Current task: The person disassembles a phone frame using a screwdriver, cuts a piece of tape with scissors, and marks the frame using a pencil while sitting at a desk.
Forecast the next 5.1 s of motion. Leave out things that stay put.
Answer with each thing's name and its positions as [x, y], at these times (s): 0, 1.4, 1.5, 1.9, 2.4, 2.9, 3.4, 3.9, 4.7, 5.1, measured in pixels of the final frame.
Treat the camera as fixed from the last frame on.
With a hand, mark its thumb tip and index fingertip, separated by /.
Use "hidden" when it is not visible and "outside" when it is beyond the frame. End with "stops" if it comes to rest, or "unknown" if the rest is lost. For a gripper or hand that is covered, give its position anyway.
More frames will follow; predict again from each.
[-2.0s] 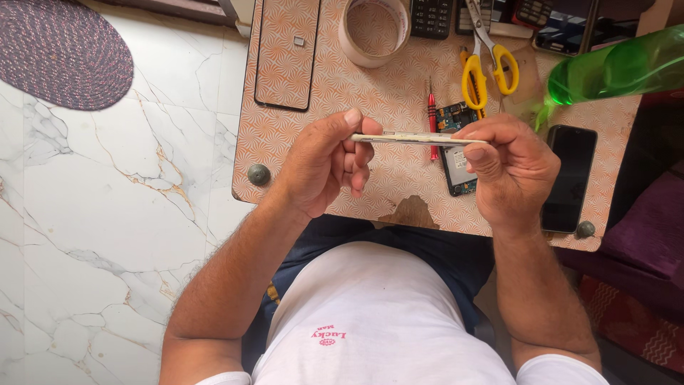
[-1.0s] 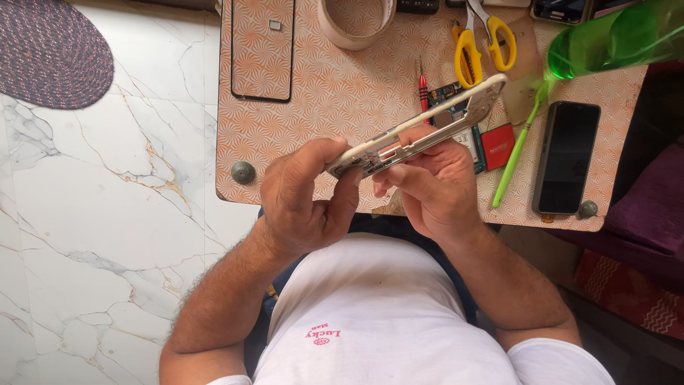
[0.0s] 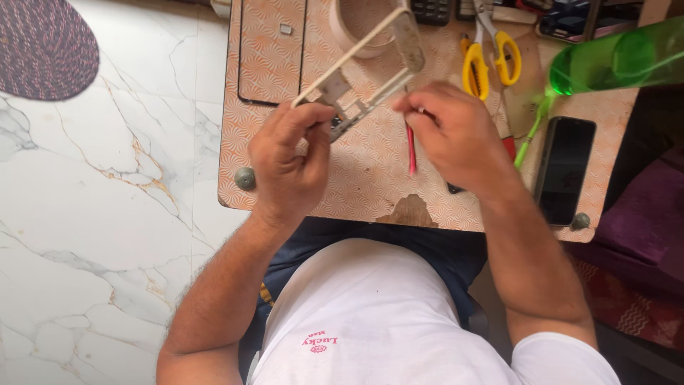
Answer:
white phone frame: [358, 75] [380, 91] [381, 90] [382, 91] [382, 93] stops
red screwdriver: [410, 137] [408, 142] [409, 142] [408, 143] [409, 143] [409, 144] [407, 146] [406, 146] [405, 153] [403, 155]
left hand: [322, 120]/[325, 112] [339, 132]/[351, 117] [340, 131]/[351, 117] [339, 131]/[351, 118] [339, 134]/[353, 119] [343, 134]/[354, 119] stops
right hand: [416, 116]/[405, 107] [380, 141]/[387, 131] [378, 141]/[385, 131] [377, 141]/[385, 132] [379, 139]/[387, 130] [380, 140]/[388, 131] [379, 141]/[387, 132] [377, 142]/[386, 135] [372, 148]/[381, 136] [371, 150]/[380, 136]

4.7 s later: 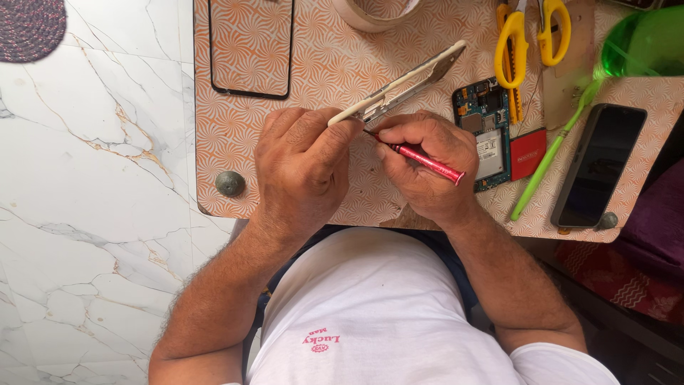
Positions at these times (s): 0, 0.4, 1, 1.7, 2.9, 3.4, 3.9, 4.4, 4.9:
white phone frame: [400, 87] [400, 86] [399, 88] [401, 88] [399, 155] [404, 150] [384, 156] [416, 167] [368, 104]
red screwdriver: [418, 157] [416, 158] [427, 153] [422, 155] [436, 163] [436, 163] [436, 163] [436, 163] [442, 149]
left hand: [343, 132]/[355, 121] [345, 131]/[358, 120] [343, 133]/[359, 123] [344, 132]/[362, 123] [287, 142]/[335, 126] [306, 134]/[342, 132] [312, 139]/[325, 106] [336, 161]/[331, 94] [301, 132]/[263, 60]
right hand: [378, 147]/[390, 135] [378, 149]/[389, 135] [382, 130]/[395, 119] [386, 139]/[401, 129] [439, 170]/[458, 150] [443, 171]/[462, 151] [391, 207]/[395, 196] [462, 170]/[468, 144] [432, 150]/[459, 114]

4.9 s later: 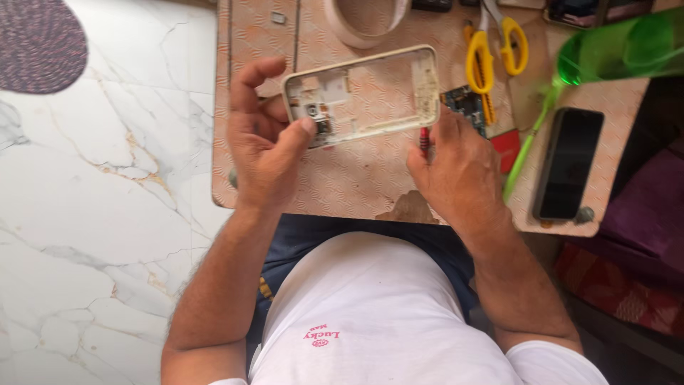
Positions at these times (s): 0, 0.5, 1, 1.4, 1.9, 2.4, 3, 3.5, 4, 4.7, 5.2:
white phone frame: [362, 96] [373, 87] [380, 91] [382, 92] [380, 92] [376, 93] [363, 108] [387, 144] [361, 151] [349, 149] [349, 147]
red screwdriver: [424, 139] [497, 164] [408, 154] [409, 141] [408, 137] [403, 144] [430, 175] [476, 180] [430, 171] [410, 134] [418, 138]
left hand: [309, 122]/[279, 64] [315, 129]/[280, 85] [325, 132]/[312, 107] [325, 132]/[313, 107] [327, 129]/[315, 109] [322, 130]/[311, 108] [315, 130]/[313, 82] [320, 136]/[347, 138] [334, 140]/[345, 142] [326, 135]/[340, 145] [324, 144]/[341, 136]
right hand: [416, 144]/[435, 111] [468, 165]/[480, 151] [384, 158]/[398, 137] [386, 147]/[401, 129] [386, 143]/[399, 126] [379, 145]/[388, 134] [389, 141]/[396, 129] [422, 154]/[432, 141] [390, 170]/[392, 144] [370, 179]/[361, 155] [373, 180]/[368, 156]

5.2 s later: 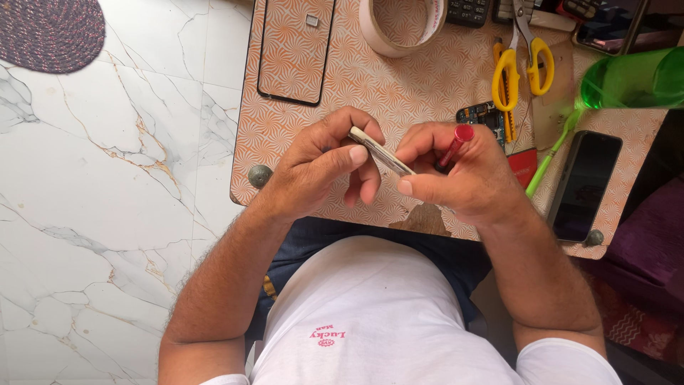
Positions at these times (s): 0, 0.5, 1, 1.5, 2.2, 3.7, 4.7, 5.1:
white phone frame: [382, 153] [383, 156] [406, 142] [406, 149] [391, 151] [382, 125] stops
red screwdriver: [452, 151] [451, 159] [457, 211] [463, 184] [519, 134] [414, 143] stops
green toothbrush: [547, 160] [547, 160] [547, 160] [547, 160] [547, 160] [547, 160] [565, 180] [552, 173]
left hand: [361, 148]/[377, 142] [364, 151]/[384, 145] [358, 135]/[369, 80] [355, 128]/[371, 100] [381, 129]/[382, 109] [379, 81]/[375, 65] [384, 88]/[358, 76] [381, 82]/[357, 72]
right hand: [403, 189]/[400, 164] [401, 194]/[399, 168] [412, 174]/[441, 151] [436, 162]/[447, 159] [511, 151]/[508, 145] [505, 168]/[521, 156] [511, 198]/[536, 181] [504, 190]/[527, 172]

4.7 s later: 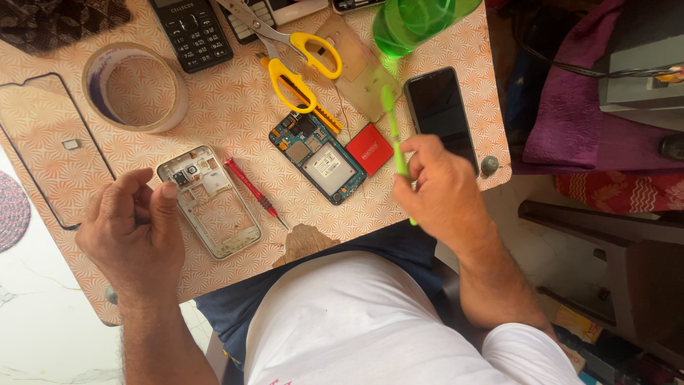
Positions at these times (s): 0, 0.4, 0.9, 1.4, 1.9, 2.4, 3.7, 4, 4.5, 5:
green toothbrush: [399, 152] [383, 152] [396, 143] [392, 160] [401, 141] [424, 119] [345, 153] stops
opened phone with exposed circuit board: [317, 157] [317, 157] [317, 157] [317, 157] [317, 157] [317, 157] [317, 157] [301, 148] [297, 166] [306, 165]
left hand: [175, 178]/[148, 182] [170, 174]/[144, 180] [168, 176]/[146, 180] [172, 174]/[148, 178] [161, 197]/[142, 195] [165, 198]/[143, 191] [190, 186]/[155, 181] [193, 186]/[159, 181] [194, 188]/[162, 187] [193, 185]/[163, 187]
right hand: [394, 176]/[404, 148] [381, 174]/[387, 147] [398, 167]/[402, 135] [397, 178]/[398, 152] [398, 161]/[405, 136] [378, 166]/[383, 152] [314, 187]/[330, 141] [309, 185]/[323, 135] [303, 206]/[317, 167] [311, 197]/[324, 149]

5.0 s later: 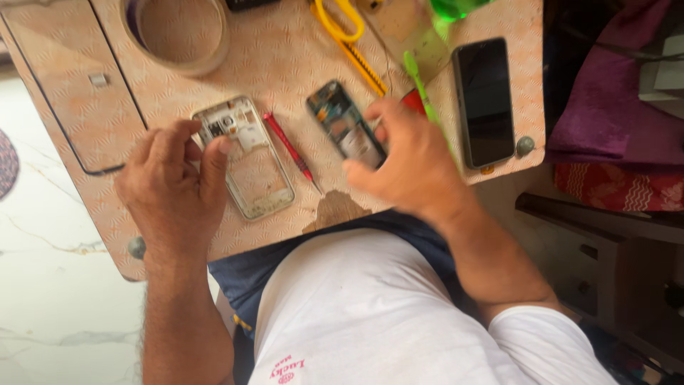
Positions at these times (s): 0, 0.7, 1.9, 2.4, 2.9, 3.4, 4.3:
white phone frame: [245, 158] [245, 158] [245, 158] [245, 158] [245, 158] [245, 158] [196, 166]
red screwdriver: [293, 152] [293, 152] [293, 152] [293, 152] [286, 143] [290, 143] [399, 80]
roll of clear tape: [176, 28] [176, 28] outside [208, 70] stops
left hand: [232, 133]/[198, 132] [96, 154]/[94, 151] [23, 186]/outside [39, 174]/outside [212, 174]/[169, 140] [197, 173]/[164, 145] [151, 186]/[119, 169]
right hand: [350, 162]/[369, 113] [323, 151]/[335, 125] outside [223, 76]/[222, 54] [278, 155]/[275, 132] [285, 157]/[275, 132] [410, 88]/[377, 78]

